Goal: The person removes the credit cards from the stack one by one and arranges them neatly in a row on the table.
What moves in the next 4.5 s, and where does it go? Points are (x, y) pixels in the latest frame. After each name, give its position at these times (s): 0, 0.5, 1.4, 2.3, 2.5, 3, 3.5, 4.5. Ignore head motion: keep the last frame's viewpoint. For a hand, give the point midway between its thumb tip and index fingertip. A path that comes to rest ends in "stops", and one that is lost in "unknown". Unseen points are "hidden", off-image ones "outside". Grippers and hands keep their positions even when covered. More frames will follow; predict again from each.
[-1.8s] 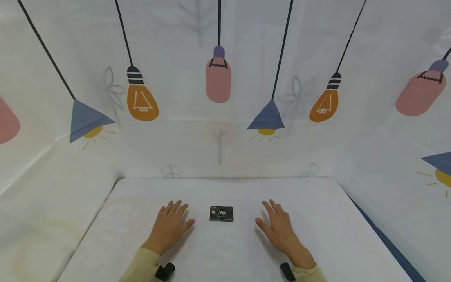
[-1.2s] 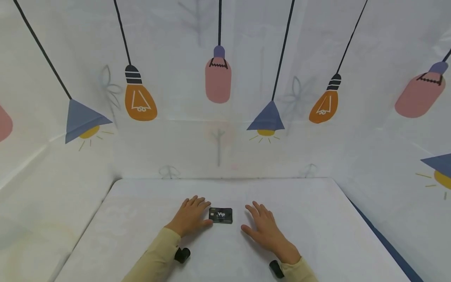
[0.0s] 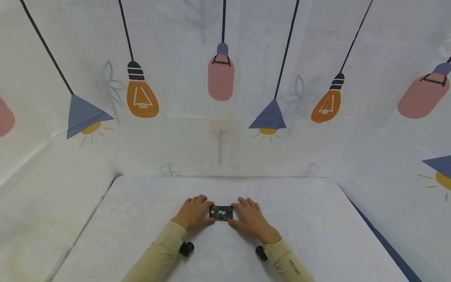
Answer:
black VIP card: (221, 213) (221, 213) (215, 221) (179, 232) (171, 235) (155, 239) stops
left hand: (214, 215) (214, 214) (206, 223) (168, 237) (160, 240) (144, 246) stops
right hand: (231, 217) (231, 216) (224, 225) (188, 238) (179, 240) (163, 245) stops

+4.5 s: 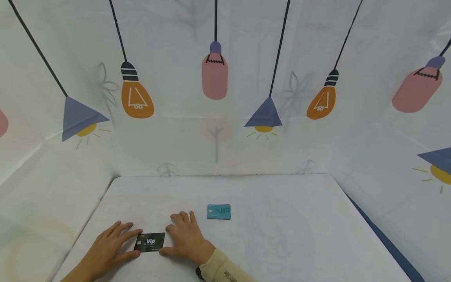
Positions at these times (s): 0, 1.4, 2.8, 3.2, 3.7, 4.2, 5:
left hand: (138, 248) (193, 216) (210, 213) (211, 213) (211, 213) (210, 214) (203, 217)
right hand: (161, 245) (226, 214) (228, 214) (228, 214) (229, 213) (229, 214) (223, 217)

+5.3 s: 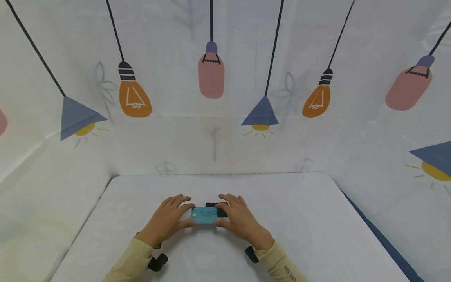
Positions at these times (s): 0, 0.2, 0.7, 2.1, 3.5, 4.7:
teal VIP card: (204, 215) (199, 218) (183, 231) (177, 239) stops
left hand: (194, 219) (188, 221) (172, 235) (167, 242) (174, 230) (205, 213)
right hand: (215, 218) (209, 222) (194, 234) (187, 242) (195, 227) (231, 216)

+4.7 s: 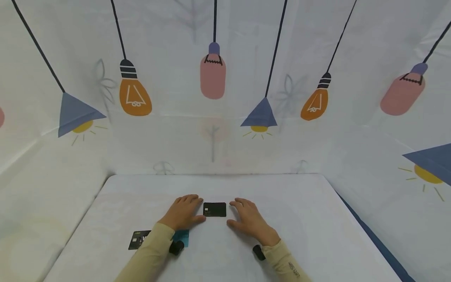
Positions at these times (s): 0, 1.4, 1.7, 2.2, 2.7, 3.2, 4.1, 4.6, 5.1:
plain black card: (215, 209) (215, 208) (214, 207) (212, 210) (210, 216) (208, 225) (205, 236) stops
left hand: (203, 213) (206, 210) (206, 210) (202, 214) (200, 219) (197, 231) (195, 240) stops
right hand: (230, 216) (222, 211) (222, 210) (220, 213) (219, 220) (217, 230) (215, 240) stops

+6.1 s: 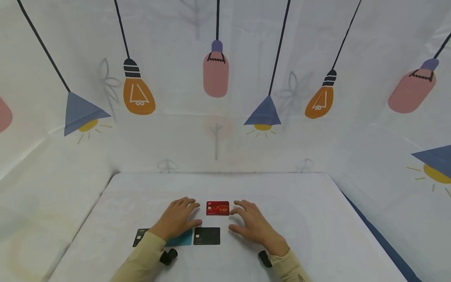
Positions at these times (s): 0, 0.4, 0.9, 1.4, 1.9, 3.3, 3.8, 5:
red VIP card: (218, 208) (218, 208) (218, 208) (218, 208) (217, 207) (217, 207) (219, 209) (231, 230)
left hand: (200, 217) (205, 212) (207, 212) (210, 212) (210, 212) (210, 210) (211, 213) (223, 233)
right hand: (230, 225) (232, 222) (231, 216) (227, 212) (225, 212) (225, 212) (227, 214) (242, 236)

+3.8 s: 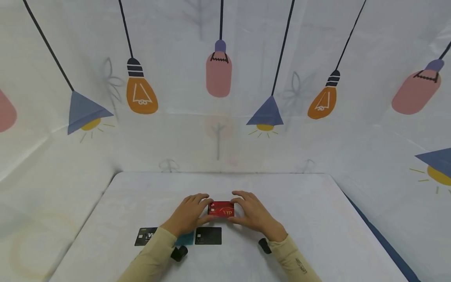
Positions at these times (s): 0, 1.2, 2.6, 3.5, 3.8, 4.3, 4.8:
red VIP card: (221, 209) (234, 230) (237, 236) stops
left hand: (213, 212) (225, 233) unknown
right hand: (229, 214) (244, 236) (245, 241) (247, 237) (247, 234) (244, 225) (236, 212)

